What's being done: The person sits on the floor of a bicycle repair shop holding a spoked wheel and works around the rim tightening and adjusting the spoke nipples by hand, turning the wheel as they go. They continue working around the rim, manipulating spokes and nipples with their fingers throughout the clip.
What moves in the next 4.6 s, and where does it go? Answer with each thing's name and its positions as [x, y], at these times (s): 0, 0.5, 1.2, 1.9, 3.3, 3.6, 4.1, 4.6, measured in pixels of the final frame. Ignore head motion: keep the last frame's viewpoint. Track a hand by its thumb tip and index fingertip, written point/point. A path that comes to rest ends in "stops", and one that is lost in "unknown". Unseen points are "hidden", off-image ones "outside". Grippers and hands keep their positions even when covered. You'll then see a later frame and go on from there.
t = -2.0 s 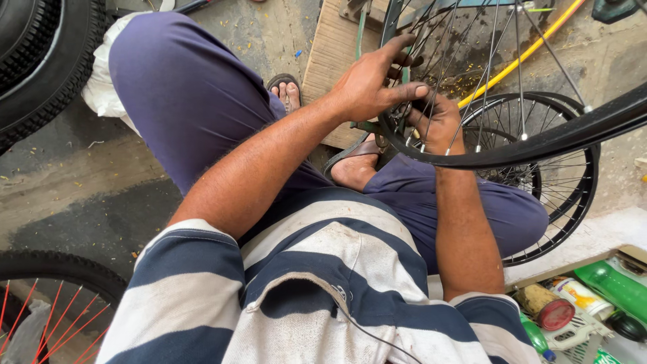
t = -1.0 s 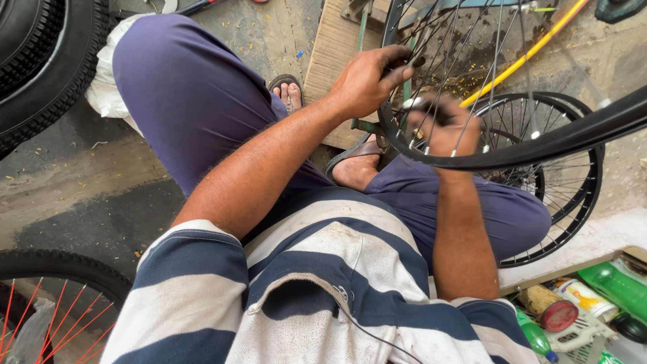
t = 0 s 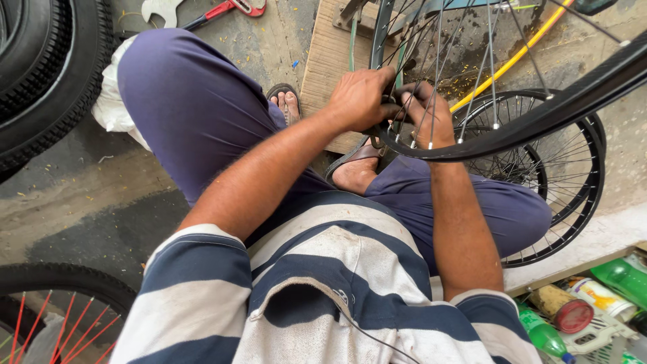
black spoked bicycle wheel: [495, 61] [496, 58] [494, 59] outside [445, 85] [445, 86] [446, 87] [478, 79]
small round metal spoke wrench: [395, 101] [396, 99] [392, 98] hidden [409, 104] [396, 113] [388, 122] [388, 116]
left hand: [401, 111]/[387, 85] [410, 61]/[397, 32] [397, 89]/[400, 75] [376, 100]/[372, 77] [365, 152]/[371, 128] [366, 151]/[372, 129] [366, 152]/[371, 129] [428, 167]/[427, 139]
right hand: [401, 92]/[396, 88] [399, 92]/[400, 79] [388, 102]/[388, 93] [374, 90]/[372, 79] [419, 105]/[424, 95] [395, 116]/[390, 106] [387, 108]/[383, 110] [394, 98]/[386, 104]

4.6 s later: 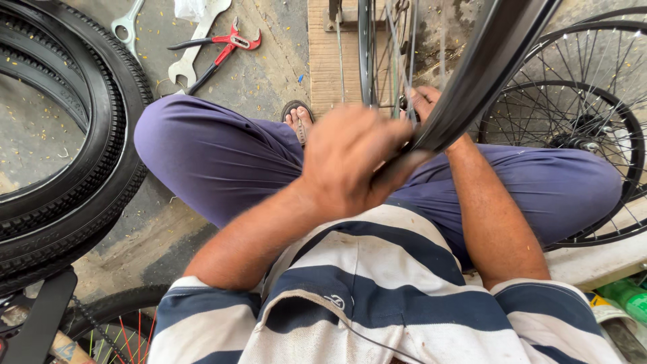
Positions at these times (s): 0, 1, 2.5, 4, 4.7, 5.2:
black spoked bicycle wheel: [443, 61] [443, 59] [488, 20] [490, 1] [482, 24] [491, 20]
small round metal spoke wrench: [404, 103] [407, 103] [404, 81] [410, 115] [392, 105] [400, 106]
left hand: [414, 164]/[400, 137] [375, 156]/[370, 130] [393, 38]/[389, 16] [412, 128]/[427, 107] [395, 121]/[404, 89] [412, 110]/[399, 94]
right hand: [404, 84]/[402, 90] [402, 82]/[399, 91] [403, 84]/[403, 62] [416, 147]/[425, 131] [418, 147]/[427, 133] [401, 138]/[407, 127]

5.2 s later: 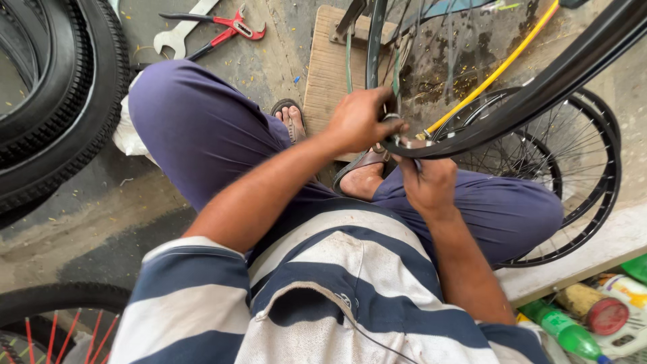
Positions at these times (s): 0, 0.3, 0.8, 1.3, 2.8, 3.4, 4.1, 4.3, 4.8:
black spoked bicycle wheel: [485, 61] [490, 58] [482, 58] [487, 67] [431, 79] [440, 83] [442, 86] [460, 81] [451, 83]
small round metal spoke wrench: [392, 121] [403, 129] [391, 125] [409, 116] [371, 96] [411, 112] stops
left hand: [403, 127]/[392, 110] [405, 143]/[420, 121] [383, 136]/[383, 113] [390, 89]/[388, 83] [369, 107]/[366, 73] [372, 155]/[385, 130] [377, 172]/[375, 137] [391, 108]/[380, 77] [392, 111]/[392, 105]
right hand: [396, 148]/[403, 140] [411, 159]/[420, 148] [400, 128]/[399, 109] [410, 122]/[410, 104] [371, 98]/[372, 86] [415, 116]/[422, 106] [414, 111]/[418, 103] [412, 111]/[417, 102] [413, 107]/[420, 98]

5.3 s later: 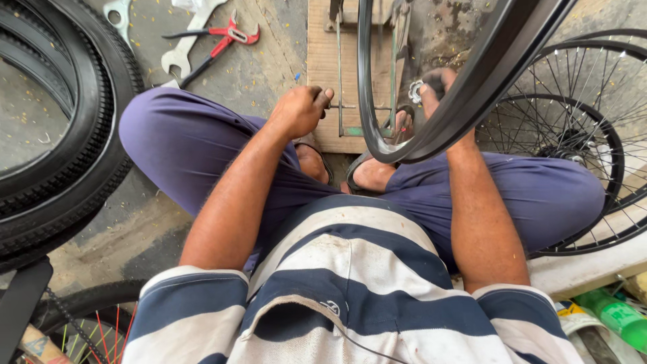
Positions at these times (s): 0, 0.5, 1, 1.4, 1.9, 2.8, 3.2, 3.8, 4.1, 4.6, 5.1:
black spoked bicycle wheel: [445, 63] [438, 66] [436, 67] [436, 66] [439, 65] [440, 67] [442, 65] [442, 66] [474, 54] [492, 38] [499, 33]
small round metal spoke wrench: [417, 91] [412, 91] [409, 92] [407, 95] [406, 96] [406, 97] [406, 96] [406, 96] [407, 94] [400, 92] [394, 88]
left hand: [332, 94]/[324, 107] [335, 107]/[327, 102] [335, 105]/[331, 102] [336, 109]/[328, 100] [329, 103]/[325, 90] [372, 159]/[372, 136] [368, 160]/[371, 138] [364, 157]/[367, 132] [362, 121]/[364, 105] [387, 54]/[395, 41] [394, 68]/[398, 51]
right hand: [423, 86]/[427, 77] [420, 88]/[423, 80] [416, 90]/[420, 82] [414, 90]/[416, 81] [413, 91]/[415, 83] [411, 92]/[412, 84] [412, 93]/[415, 84] [412, 88]/[415, 81] [413, 92]/[416, 80] [407, 91]/[408, 76] [391, 88]/[389, 81]

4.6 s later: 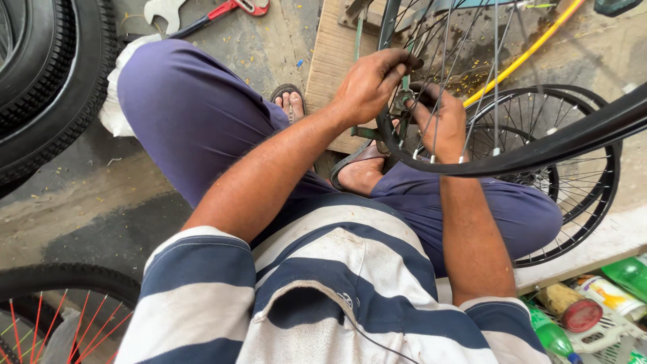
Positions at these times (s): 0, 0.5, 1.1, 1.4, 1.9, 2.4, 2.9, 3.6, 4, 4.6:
black spoked bicycle wheel: [503, 71] [509, 68] [508, 73] [511, 69] [512, 73] [507, 79] [506, 83] [506, 82] [484, 89] [438, 94]
small round metal spoke wrench: [403, 101] [401, 97] [398, 104] [401, 112] [409, 126] [398, 91] [403, 122] [404, 113] [396, 105] [386, 97]
left hand: [406, 63]/[413, 52] [408, 78]/[414, 62] [404, 98]/[399, 73] [405, 104]/[403, 79] [409, 143]/[419, 123] [404, 103]/[400, 81] [404, 138]/[408, 110] [412, 136]/[425, 114] [394, 123]/[386, 95] [394, 77]/[394, 64]
right hand: [410, 102]/[412, 87] [398, 96]/[396, 89] [406, 123]/[422, 100] [390, 139]/[398, 125] [417, 164]/[423, 152] [419, 167]/[430, 159] [411, 164]/[422, 156] [419, 168]/[431, 159] [406, 166]/[411, 121] [386, 103]/[383, 81]

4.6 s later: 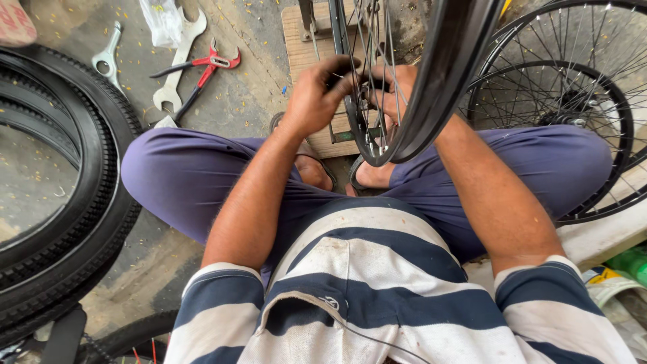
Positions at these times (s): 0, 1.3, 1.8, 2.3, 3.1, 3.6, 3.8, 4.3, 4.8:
black spoked bicycle wheel: [412, 69] [416, 67] [415, 60] [421, 58] [424, 61] [424, 60] [424, 59] [460, 24] [470, 23]
small round metal spoke wrench: [364, 91] [356, 99] [393, 90] [396, 89] [395, 90] [395, 90] [394, 91] [380, 94] [377, 99]
left hand: [358, 73]/[356, 60] [351, 79]/[347, 62] [369, 165]/[370, 135] [367, 157]/[365, 135] [364, 160]/[361, 139] [363, 159]/[363, 135] [371, 166]/[368, 145] [363, 67]/[358, 55] [381, 109]/[374, 85]
right hand: [365, 98]/[356, 78] [363, 94]/[363, 78] [400, 91]/[401, 77] [403, 87]/[404, 77] [401, 88]/[401, 78] [401, 90]/[403, 80] [399, 88]/[399, 78] [387, 93]/[381, 78] [388, 107]/[392, 83]

